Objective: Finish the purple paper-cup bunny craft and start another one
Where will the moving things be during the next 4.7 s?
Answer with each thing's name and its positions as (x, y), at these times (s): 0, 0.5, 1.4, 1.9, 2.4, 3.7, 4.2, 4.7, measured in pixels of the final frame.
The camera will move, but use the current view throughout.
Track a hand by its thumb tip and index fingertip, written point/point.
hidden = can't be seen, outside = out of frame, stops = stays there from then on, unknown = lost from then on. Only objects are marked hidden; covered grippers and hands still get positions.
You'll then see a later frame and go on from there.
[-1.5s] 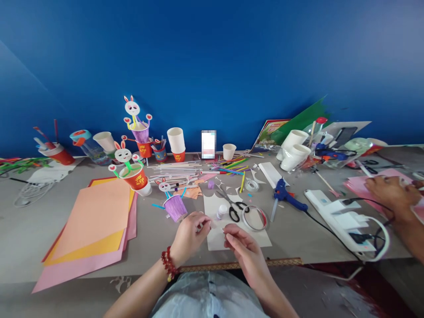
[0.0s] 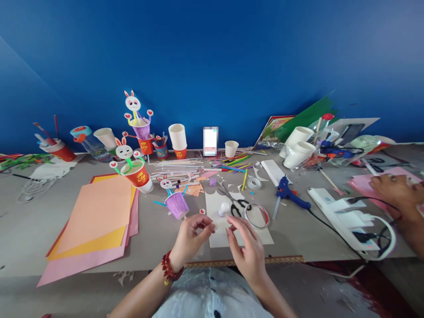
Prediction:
round paper paw with red heart: (213, 231) (215, 233) (212, 230) (212, 232) (209, 231) (222, 196) (226, 197) (219, 198)
left hand: (214, 224)/(213, 231) (211, 234)/(213, 239) (211, 227)/(209, 234) (212, 231)/(209, 238) (209, 232)/(209, 237) (176, 204)/(151, 188) (177, 210)/(144, 194) (180, 214)/(143, 194)
right hand: (230, 231)/(223, 219) (218, 231)/(220, 238) (215, 228)/(215, 232) (215, 232)/(218, 239) (213, 231)/(216, 239) (225, 195)/(227, 199) (230, 195)/(231, 199) (224, 196)/(224, 200)

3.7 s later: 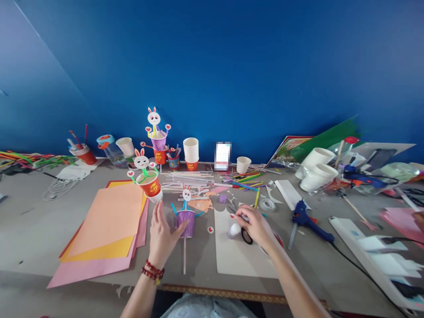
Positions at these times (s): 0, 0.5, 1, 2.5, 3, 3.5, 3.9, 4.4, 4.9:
glue stick: (233, 231) (233, 231) (233, 231) (233, 231) (235, 232) (233, 240) (229, 232) (218, 177) (218, 176)
purple glue stick cap: (223, 198) (223, 198) (223, 198) (240, 213) (240, 228) (238, 234) (234, 219) (221, 170) (220, 169)
left hand: (185, 219)/(162, 200) (187, 227)/(156, 207) (191, 232)/(156, 207) (214, 239)/(208, 217) (234, 236)/(233, 233) (236, 242)/(231, 246) (229, 239)/(222, 223) (194, 232)/(198, 225) (183, 230)/(188, 225)
right hand: (236, 215)/(238, 219) (242, 216)/(242, 220) (235, 215)/(235, 221) (241, 207)/(236, 204) (241, 220)/(237, 215) (241, 228)/(234, 220) (232, 214)/(229, 198) (220, 172)/(219, 161) (220, 175)/(222, 159)

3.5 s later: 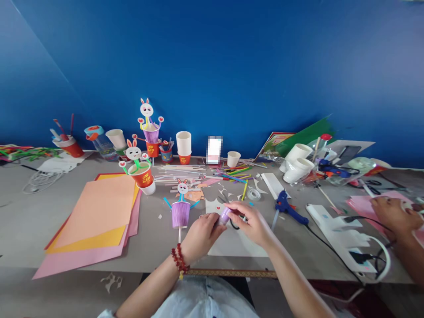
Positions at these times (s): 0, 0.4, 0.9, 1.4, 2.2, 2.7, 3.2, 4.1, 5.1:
round paper paw with red heart: (219, 208) (219, 208) (219, 208) (219, 208) (219, 206) (213, 223) (210, 222) (204, 222) (205, 225)
glue stick: (222, 222) (218, 214) (210, 169) stops
purple glue stick cap: (226, 214) (223, 200) (212, 162) stops
left hand: (225, 224)/(220, 229) (218, 221)/(213, 209) (186, 216)/(190, 210) (176, 215)/(181, 211) (186, 228)/(192, 227) (207, 225)/(210, 216) (205, 221)/(205, 218) (200, 229)/(206, 227) (200, 236)/(210, 234)
right hand: (229, 212)/(224, 206) (222, 199)/(219, 186) (211, 165)/(211, 154) (212, 168)/(214, 153) (222, 208)/(218, 207) (214, 221)/(217, 222) (212, 224)/(212, 229) (211, 229)/(205, 228) (211, 231)/(203, 230)

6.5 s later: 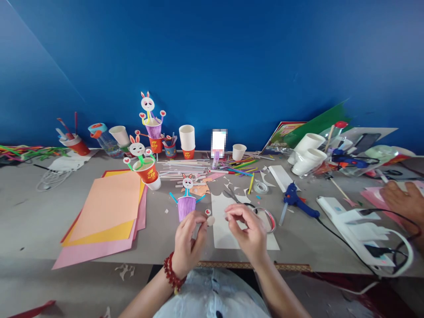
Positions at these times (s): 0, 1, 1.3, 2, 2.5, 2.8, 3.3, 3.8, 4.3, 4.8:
purple paper-cup bunny: (186, 208) (186, 208) (186, 208) (186, 208) (186, 208) (186, 208) (197, 217) (202, 240) (203, 244) (202, 245)
round paper paw with red heart: (211, 221) (213, 221) (217, 217) (201, 218) (201, 214) (207, 209) (206, 205) (199, 204) stops
left hand: (203, 224)/(208, 226) (208, 230)/(214, 227) (176, 204)/(175, 199) (200, 217)/(197, 222) (184, 209)/(182, 208) (177, 196)/(174, 199) (183, 203)/(185, 201) (197, 211)/(200, 208) (199, 212)/(201, 213) (198, 213)/(201, 214)
right hand: (231, 214)/(228, 218) (217, 221)/(218, 227) (220, 216)/(222, 222) (205, 217)/(209, 221) (204, 212)/(207, 217) (211, 207)/(213, 212) (210, 202)/(212, 207) (204, 202)/(206, 207) stops

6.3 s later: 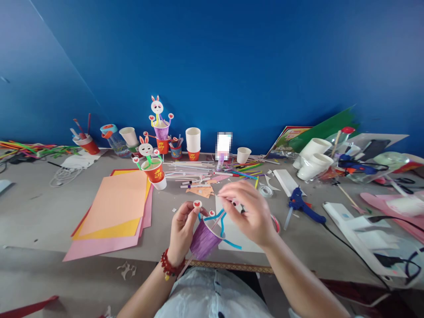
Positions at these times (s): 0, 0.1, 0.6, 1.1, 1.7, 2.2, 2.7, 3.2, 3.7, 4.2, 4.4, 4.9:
purple paper-cup bunny: (205, 239) (203, 238) (206, 235) (208, 232) stops
round paper paw with red heart: (197, 204) (195, 204) (193, 204) (194, 202) (193, 204) (191, 204) (191, 204) (191, 202) (193, 202) (192, 202) (192, 202) (196, 213)
left hand: (198, 207)/(202, 212) (196, 206)/(201, 212) (194, 206)/(198, 210) (195, 205)/(197, 207) (194, 203)/(195, 206) (193, 204)/(193, 207) (193, 204)/(194, 206) (193, 203)/(191, 202) (194, 203)/(193, 203) (193, 206)/(191, 204) (194, 206)/(192, 204) (197, 213)/(199, 213)
right hand: (225, 199)/(221, 201) (244, 199)/(240, 200) (214, 251)/(210, 216) (211, 244)/(211, 216) stops

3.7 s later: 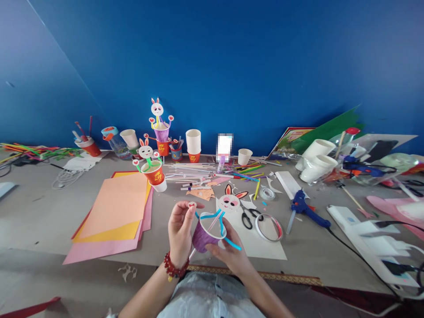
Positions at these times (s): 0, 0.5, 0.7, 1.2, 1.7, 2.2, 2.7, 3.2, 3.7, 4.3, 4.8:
purple paper-cup bunny: (207, 233) (207, 233) (207, 233) (209, 234) (220, 240) (220, 241) (220, 241) (220, 243) (213, 240) (210, 235) (210, 228)
round paper paw with red heart: (192, 206) (192, 205) (192, 206) (195, 217) (209, 247) (209, 252) (206, 249) (208, 246) (194, 215) (193, 204) (191, 200)
left hand: (193, 206)/(192, 207) (192, 210)/(191, 207) (193, 209)/(192, 208) (197, 218)/(198, 218) (210, 244)/(211, 240) (207, 248)/(212, 247) (205, 247)/(209, 247) (207, 245)/(211, 244) (201, 221)/(200, 217) (195, 207)/(194, 208) (209, 236)/(208, 215)
right hand: (208, 245)/(213, 218) (208, 246)/(211, 221) (207, 246)/(212, 219) (210, 248)/(212, 219) (213, 251)/(215, 221) (214, 254)/(215, 221) (213, 252)/(214, 221) (211, 252)/(213, 224) (215, 255)/(215, 218) (212, 244)/(211, 217) (212, 235)/(210, 217)

